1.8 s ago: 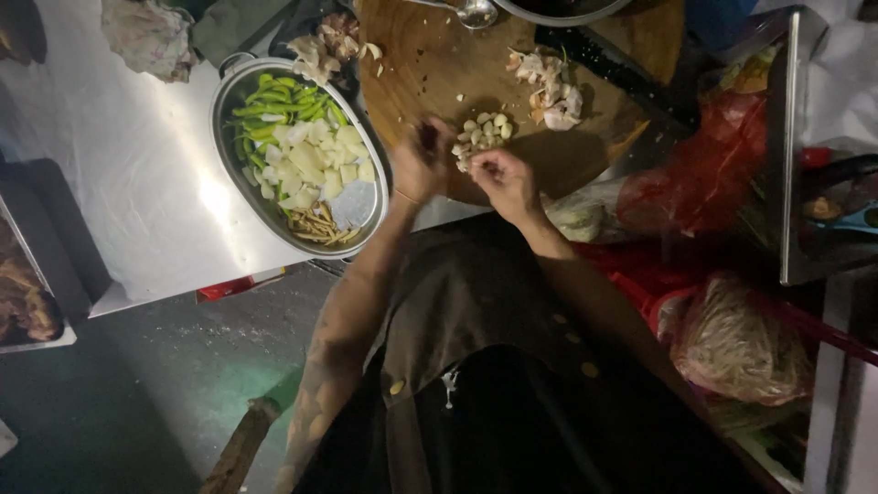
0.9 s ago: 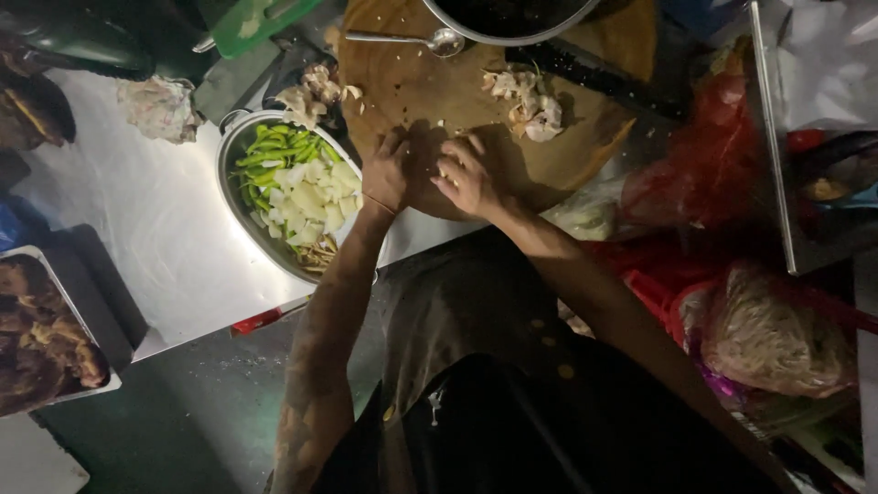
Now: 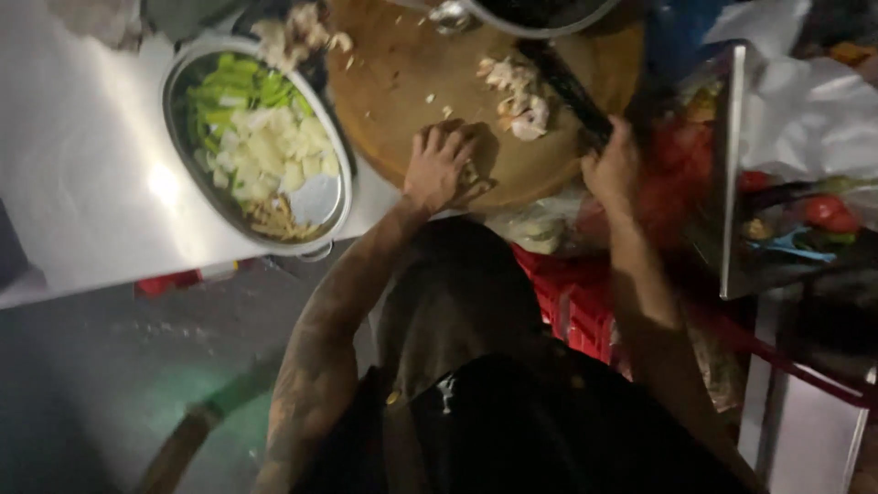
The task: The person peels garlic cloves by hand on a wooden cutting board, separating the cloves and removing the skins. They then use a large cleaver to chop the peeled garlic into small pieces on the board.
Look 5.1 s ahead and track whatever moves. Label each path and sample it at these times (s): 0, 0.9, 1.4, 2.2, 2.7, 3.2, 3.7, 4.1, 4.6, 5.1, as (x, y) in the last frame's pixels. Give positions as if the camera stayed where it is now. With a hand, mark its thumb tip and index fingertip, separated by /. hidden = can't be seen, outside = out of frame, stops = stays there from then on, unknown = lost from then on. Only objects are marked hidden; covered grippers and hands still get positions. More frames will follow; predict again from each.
large dark cleaver: (569, 91) (480, 147) (470, 142) (469, 144) (459, 142) (455, 138) (514, 140) (515, 134) (492, 150) (474, 138)
left hand: (477, 172)/(486, 140) (484, 177)/(469, 161) (486, 193)/(465, 156) (472, 191)/(446, 158) (453, 171)/(456, 168) (468, 183)/(447, 171) (475, 131)/(476, 133) (470, 127)/(466, 106) (463, 158)/(464, 131) (479, 177)/(464, 145)
right hand: (599, 152)/(616, 121) (515, 203)/(531, 194) (499, 197)/(515, 189) (499, 199)/(516, 191) (492, 205)/(506, 193) (487, 200)/(500, 191) (526, 195)/(541, 183) (526, 195)/(539, 187) (523, 198)/(536, 191) (511, 200)/(517, 168)

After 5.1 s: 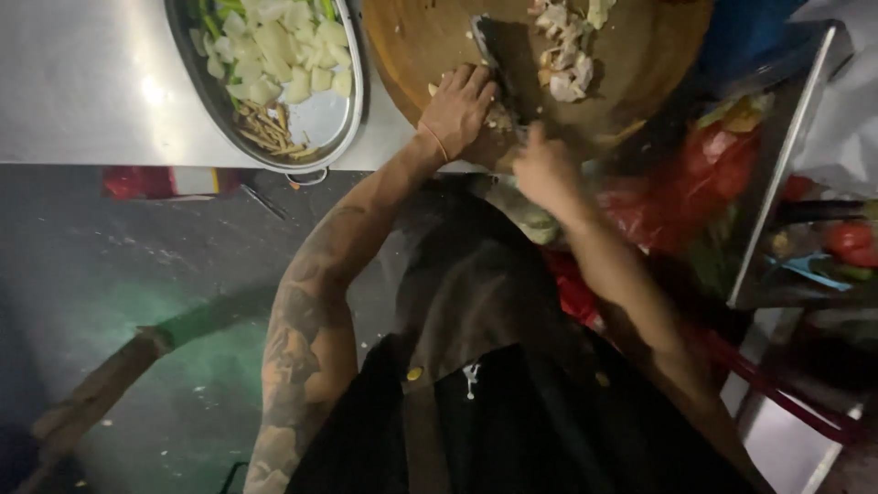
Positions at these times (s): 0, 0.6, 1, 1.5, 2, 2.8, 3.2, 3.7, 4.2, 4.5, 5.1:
large dark cleaver: (503, 80) (492, 77) (481, 70) (479, 70) (473, 76) (474, 87) (459, 75) (465, 80) (452, 85) (456, 93) (468, 89)
pile of peeled garlic: (495, 114) (476, 103) (487, 97) (491, 89) (495, 87) (489, 95) stops
left hand: (501, 124)/(492, 84) (466, 122)/(459, 79) (468, 100)/(479, 76) (474, 113)/(484, 106) (470, 112)/(470, 117) (463, 114)/(460, 103) (453, 112)/(459, 109) (456, 122)/(456, 103) (449, 119)/(454, 112) (448, 132)/(451, 129) (466, 112)/(459, 119)
right hand: (528, 157)/(542, 124) (510, 155)/(523, 129) (508, 152)/(520, 125) (511, 151)/(522, 131) (501, 161)/(513, 128) (499, 163)/(512, 135) (487, 158)/(497, 126) (492, 149)/(507, 120) (480, 154)/(495, 124) (490, 165)/(500, 144) (503, 161)/(518, 148)

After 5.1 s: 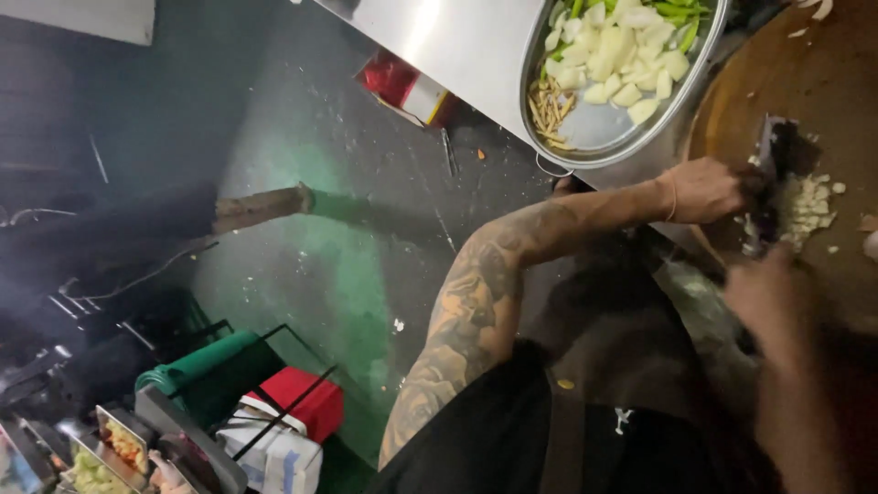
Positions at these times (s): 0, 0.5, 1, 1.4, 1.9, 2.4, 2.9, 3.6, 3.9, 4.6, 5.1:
large dark cleaver: (768, 189) (771, 187) (761, 186) (757, 189) (742, 182) (747, 178) (734, 183) (800, 202) (788, 193) (782, 185) (769, 185)
pile of peeled garlic: (804, 209) (804, 209) (804, 209) (804, 209) (804, 209) (804, 209) (804, 209) (758, 203) (758, 215) (773, 199) (773, 199)
left hand: (736, 205)/(721, 206) (705, 206)/(717, 200) (702, 209)/(733, 171) (696, 196)/(738, 181) (709, 194)/(720, 197) (715, 201)/(731, 204) (716, 200)/(722, 204) (758, 232)/(740, 144) (736, 206)/(777, 172) (735, 200)/(754, 180) (709, 195)/(745, 166)
right hand: (752, 273)/(776, 271) (763, 271)/(789, 250) (759, 267)/(779, 268) (747, 268)/(772, 250) (724, 264)/(756, 245) (738, 265)/(763, 250) (720, 268)/(752, 247) (785, 285)/(810, 276) (771, 265)/(800, 248) (757, 259)/(789, 244) (750, 262)/(765, 261)

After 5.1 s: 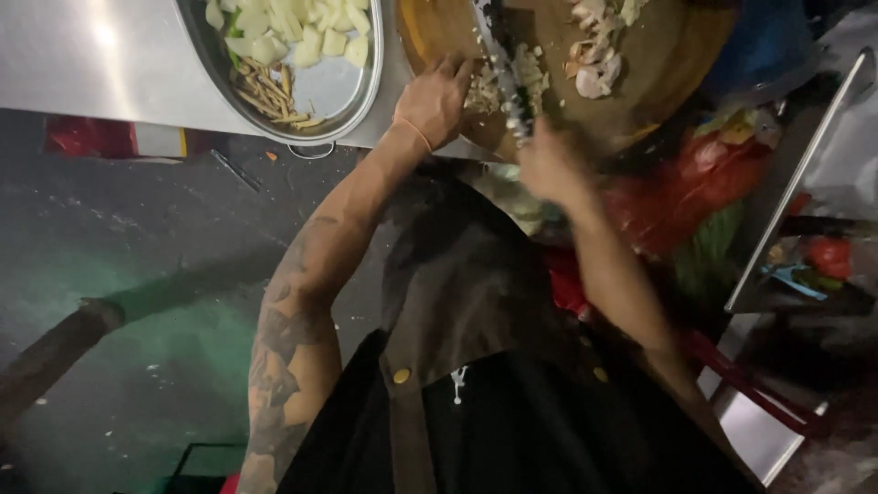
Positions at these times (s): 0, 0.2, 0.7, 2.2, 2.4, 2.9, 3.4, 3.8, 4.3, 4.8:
large dark cleaver: (503, 71) (493, 61) (495, 69) (552, 63) (538, 61) (494, 73) (497, 68) (495, 77) (505, 71) (497, 62)
left hand: (467, 104)/(477, 63) (464, 94)/(482, 62) (481, 70)/(462, 75) (474, 87)/(474, 86) (466, 91)/(457, 93) (478, 91)/(473, 92) (471, 90)/(468, 90) (475, 88)/(479, 87) (475, 70)/(483, 53) (450, 87)/(480, 50)
right hand: (527, 145)/(537, 137) (515, 135)/(527, 125) (515, 132)/(527, 123) (560, 130)/(575, 123) (548, 137)/(564, 128) (515, 144)/(529, 125) (524, 146)/(535, 123) (518, 148)/(532, 133) (528, 149)/(540, 125) (519, 142)/(531, 127)

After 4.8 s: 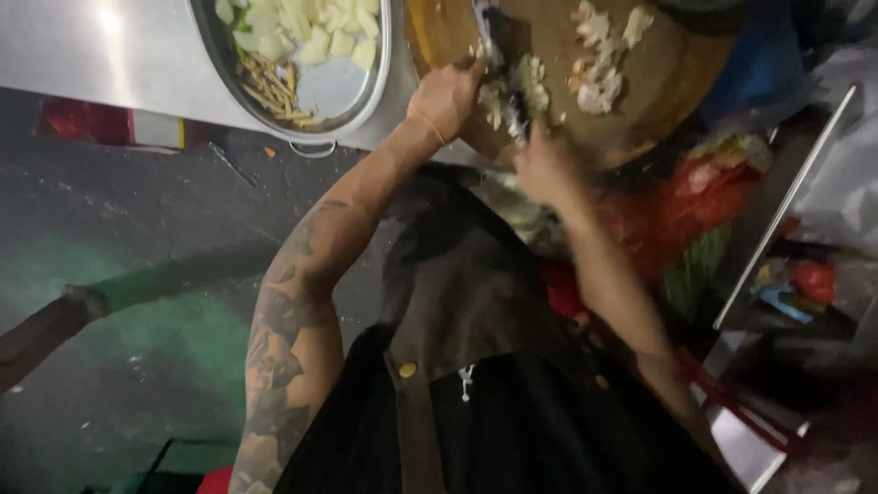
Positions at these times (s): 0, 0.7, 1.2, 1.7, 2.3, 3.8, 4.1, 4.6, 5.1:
large dark cleaver: (503, 71) (493, 73) (547, 71) (536, 77) (538, 82) (505, 74) (499, 75) (508, 74) (558, 151)
left hand: (455, 94)/(487, 59) (467, 94)/(478, 94) (526, 123)/(478, 40) (519, 99)/(525, 57) (510, 98)/(519, 80) (478, 104)/(492, 99) (485, 107)/(491, 106) (493, 104)/(490, 101) (535, 163)/(534, 71)
right hand: (522, 152)/(535, 137) (515, 148)/(530, 123) (567, 143)/(578, 114) (554, 147)/(567, 121) (551, 155)/(561, 143) (503, 153)/(520, 132) (499, 156)/(519, 135) (520, 147)/(535, 123) (595, 210)/(600, 183)

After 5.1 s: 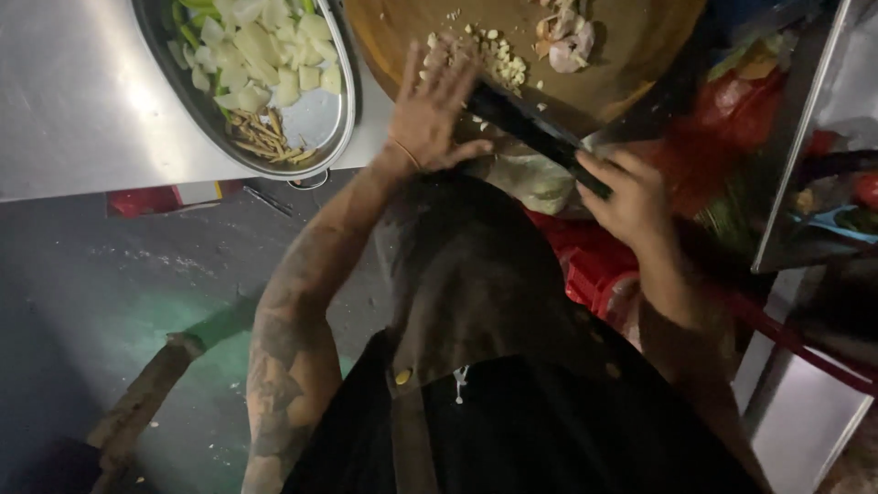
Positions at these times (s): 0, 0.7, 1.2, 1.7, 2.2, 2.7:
large dark cleaver: (528, 129) (524, 93) (559, 115) (500, 154) (448, 120) (332, 176)
pile of peeled garlic: (491, 60) (490, 94) (497, 98) (487, 101) (443, 97) (284, 137)
left hand: (500, 151)/(482, 57) (505, 150)/(465, 46) (524, 129)/(478, 45) (515, 93)/(492, 53) (438, 77)/(429, 56) (271, 122)/(262, 119)
right hand: (581, 180)/(578, 152) (552, 168)/(558, 138) (574, 189)/(582, 156) (510, 188)/(517, 156) (476, 187)/(478, 150) (361, 200)/(346, 166)

